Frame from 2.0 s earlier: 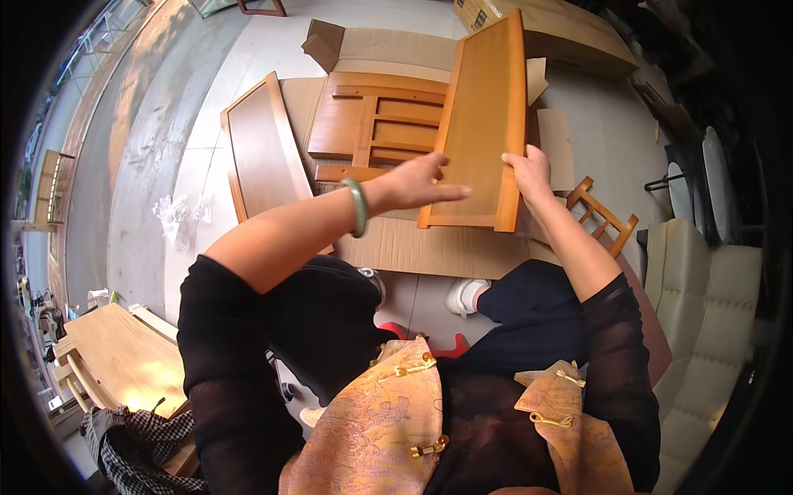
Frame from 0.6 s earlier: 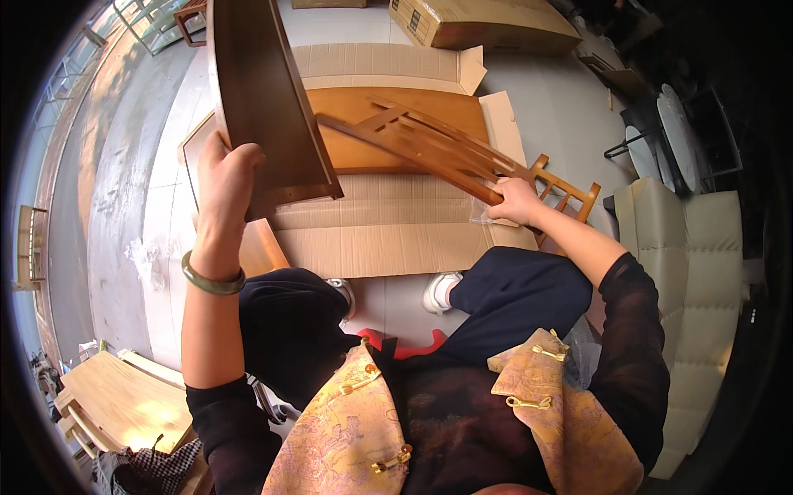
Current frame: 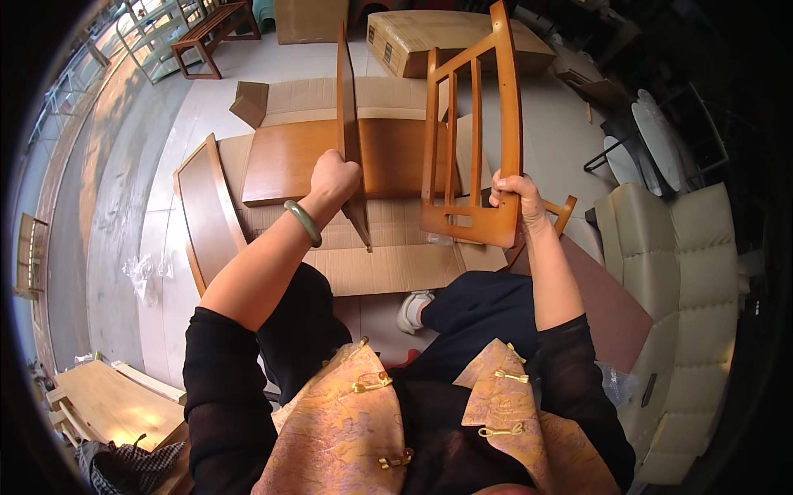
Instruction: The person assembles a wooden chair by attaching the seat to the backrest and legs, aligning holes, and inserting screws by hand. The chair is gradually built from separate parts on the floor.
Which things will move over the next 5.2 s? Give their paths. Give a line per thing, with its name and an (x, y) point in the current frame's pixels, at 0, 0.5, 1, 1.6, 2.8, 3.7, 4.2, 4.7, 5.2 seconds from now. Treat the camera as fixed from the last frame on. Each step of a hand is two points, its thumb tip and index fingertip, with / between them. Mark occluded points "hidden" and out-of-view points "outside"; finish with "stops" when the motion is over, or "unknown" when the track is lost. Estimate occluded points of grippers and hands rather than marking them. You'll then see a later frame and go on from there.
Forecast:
framed wooden shelf panel: (348, 130) (365, 135) (360, 132) (371, 145) (376, 152) (377, 148) (364, 152) (351, 168) (376, 175)
slatted wooden side frame with handle slot: (471, 136) (451, 144) (406, 160) (394, 135) (394, 127) (401, 149) (391, 151) (387, 156) (405, 144)
solid glossy wooden board: (347, 158) (347, 158) (347, 158) (347, 158) (346, 188) (335, 182) (335, 182) (335, 182) (323, 176)
left hand: (346, 170)/(343, 173) (369, 200)/(358, 193) (390, 196)/(375, 192) (423, 222)/(412, 188) (352, 149)/(349, 136) (412, 213)/(370, 177) (397, 199)/(391, 194) (361, 222)/(356, 207) (320, 208)/(323, 219)
right hand: (503, 179)/(500, 183) (493, 168)/(493, 179) (436, 173)/(439, 183) (405, 174)/(409, 182) (402, 206)/(405, 209) (383, 185)/(384, 192) (382, 168)/(387, 187) (382, 187)/(382, 194) (410, 187)/(407, 191)

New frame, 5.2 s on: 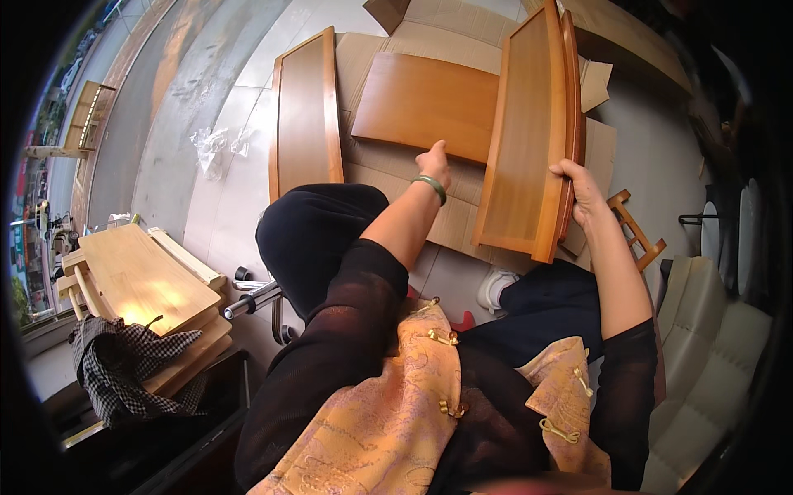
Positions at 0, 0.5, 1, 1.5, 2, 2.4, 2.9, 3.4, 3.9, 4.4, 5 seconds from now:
framed wooden shelf panel: (525, 136) (525, 119) (530, 121) (551, 139) (539, 150) (518, 140) (478, 126) (458, 115) (455, 112) (457, 87) (485, 76)
slatted wooden side frame with handle slot: (574, 124) (573, 122) (536, 124) (543, 142) (546, 153) (564, 152) (586, 149) (600, 185) (597, 176) (607, 179) (636, 187)
solid glossy wooden board: (458, 109) (462, 104) (546, 110) stops
left hand: (441, 140)/(438, 151) (388, 120)/(386, 133) (522, 130)/(511, 122) (544, 211)/(522, 174) (545, 219)/(526, 184) (520, 215)/(508, 176) (453, 154)/(420, 125) (434, 154)/(434, 159) (433, 127)/(432, 131) (436, 85)/(430, 86) (340, 83)/(359, 68)
right hand: (554, 165)/(548, 167) (554, 174)/(546, 172) (518, 155)/(513, 163) (513, 161)/(511, 168) (527, 169)/(516, 175) (567, 168)/(563, 178) (578, 177)/(582, 188) (611, 200)/(610, 207) (619, 206)/(612, 205) (631, 196)/(626, 200) (651, 205)/(647, 206)

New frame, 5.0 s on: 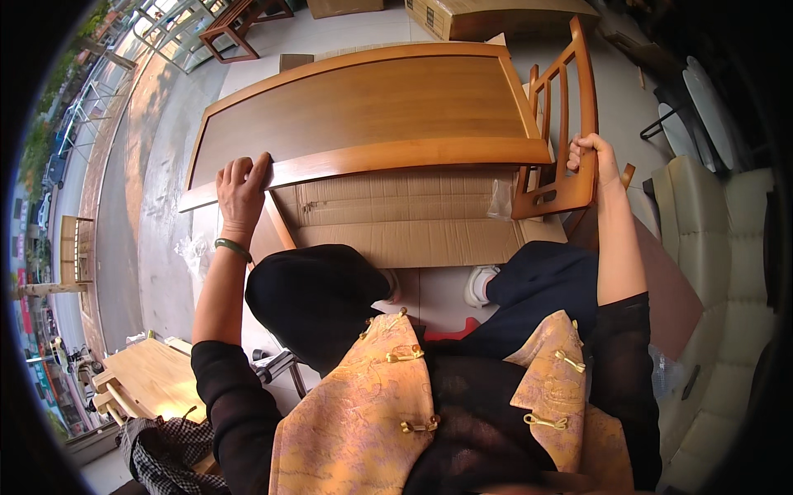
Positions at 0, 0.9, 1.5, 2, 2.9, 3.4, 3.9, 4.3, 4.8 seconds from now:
framed wooden shelf panel: (365, 111) (379, 154) (383, 134) (381, 131) (377, 161) (374, 157) (391, 172) stops
slatted wooden side frame with handle slot: (558, 130) (571, 119) (570, 127) (567, 125) (562, 116) (546, 108) (557, 104) (611, 157) (554, 158)
left hand: (260, 170)/(267, 153) (302, 161)/(306, 154) (313, 137)/(313, 128) (342, 98)/(332, 88) (348, 198)/(359, 182) (351, 194)/(355, 176) (513, 217)/(531, 162) (528, 222)/(534, 178) (551, 14)/(578, 19)
right hand: (581, 138)/(578, 142) (605, 152)/(598, 150) (601, 147)/(593, 146) (604, 146)/(597, 148) (601, 139)/(594, 141) (601, 134)/(590, 137) (638, 134)/(617, 138) (656, 126)/(620, 129) (476, 275)/(496, 245)

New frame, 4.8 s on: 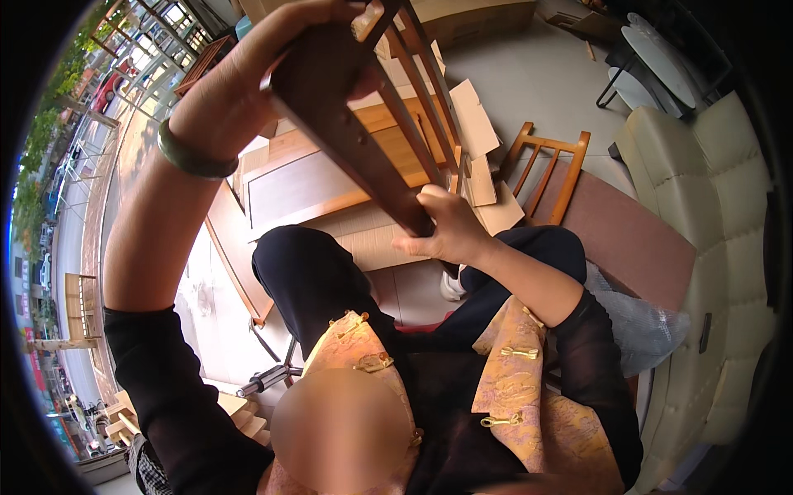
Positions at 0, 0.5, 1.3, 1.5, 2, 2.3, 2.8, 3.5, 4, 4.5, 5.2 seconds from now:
framed wooden shelf panel: (325, 177) (339, 164) (302, 124) (289, 129) (274, 161) (280, 167) (284, 175) (315, 149) (338, 140) (340, 138) (348, 139)
slatted wooden side frame with handle slot: (390, 111) (494, 133) (432, 158) (429, 155) (433, 167) (441, 190) (445, 191) (447, 182) stops
small dark screw: hidden hidden hidden hidden hidden hidden hidden (438, 130) (458, 112) (460, 112) (450, 111)
left hand: (329, 16)/(373, 4) (374, 198)/(367, 181) (314, 119)/(315, 108) (308, 115)/(311, 108) (316, 131)/(325, 121) (331, 136)/(335, 129) (322, 143)/(332, 135) (323, 150)/(328, 144) (344, 152)/(348, 143) stops
right hand: (401, 246)/(421, 219) (504, 137)/(503, 145) (440, 139)/(440, 148) (434, 148)/(434, 154) (440, 143)/(445, 156) (436, 174)/(440, 186) (442, 170)/(455, 179) (442, 128)/(435, 128) (459, 114)/(455, 110) (460, 116)/(454, 112) (453, 111)/(448, 110)

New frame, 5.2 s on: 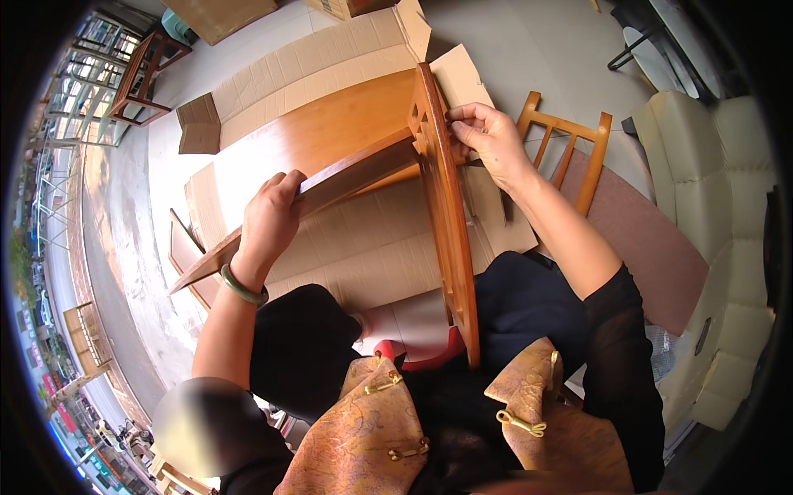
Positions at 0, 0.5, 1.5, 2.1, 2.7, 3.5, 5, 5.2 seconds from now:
framed wooden shelf panel: (301, 200) (300, 198) (316, 266) (316, 274) (316, 282) (309, 278) (297, 283) (302, 282)
small dark screw: (449, 120) (461, 120) hidden (478, 245) (455, 264) (452, 258) (465, 252) (474, 251)
left hand: (299, 200)/(300, 189) (306, 197)/(304, 183) (348, 246)/(351, 245) (335, 267)/(335, 263) (320, 285)/(324, 278) (318, 283)/(322, 275) (336, 273)/(329, 273) (333, 275)/(335, 269)
right hand: (453, 122)/(445, 118) (472, 115)/(459, 117) (506, 238)/(493, 233) (487, 248)/(485, 241) (463, 264)/(467, 258) (462, 252)/(454, 259) (467, 258)/(464, 249) (474, 254)/(471, 247)

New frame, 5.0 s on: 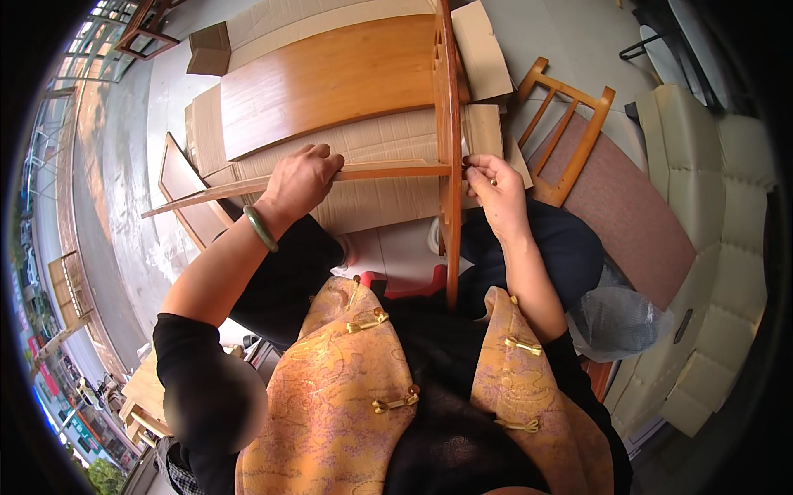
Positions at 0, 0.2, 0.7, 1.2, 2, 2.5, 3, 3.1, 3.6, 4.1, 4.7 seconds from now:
framed wooden shelf panel: (297, 177) (302, 177) (321, 173) (324, 170) (318, 168) (325, 168) stops
small dark screw: (465, 163) (473, 165) (480, 166) (475, 169) (485, 168) (479, 172) (485, 173) (487, 173) (490, 172) (492, 171) (483, 172)
left hand: (338, 170)/(331, 170) (334, 173)/(337, 167) (344, 170)/(346, 167) (335, 173)/(340, 165) (332, 171)/(336, 163) (349, 169)/(347, 165) (348, 165)/(351, 160) (355, 162)/(352, 161) (360, 161)/(355, 159) (360, 161)/(358, 158) (355, 164)/(351, 162)
right hand: (467, 169)/(464, 162) (473, 167)/(471, 162) (484, 158)/(478, 172) (480, 171)/(477, 168) (488, 174)/(484, 169) (484, 174)/(480, 170) (491, 171)/(485, 171) (492, 171)/(486, 171) (495, 171)/(488, 171) (493, 169)/(489, 172) (485, 170)/(481, 175)

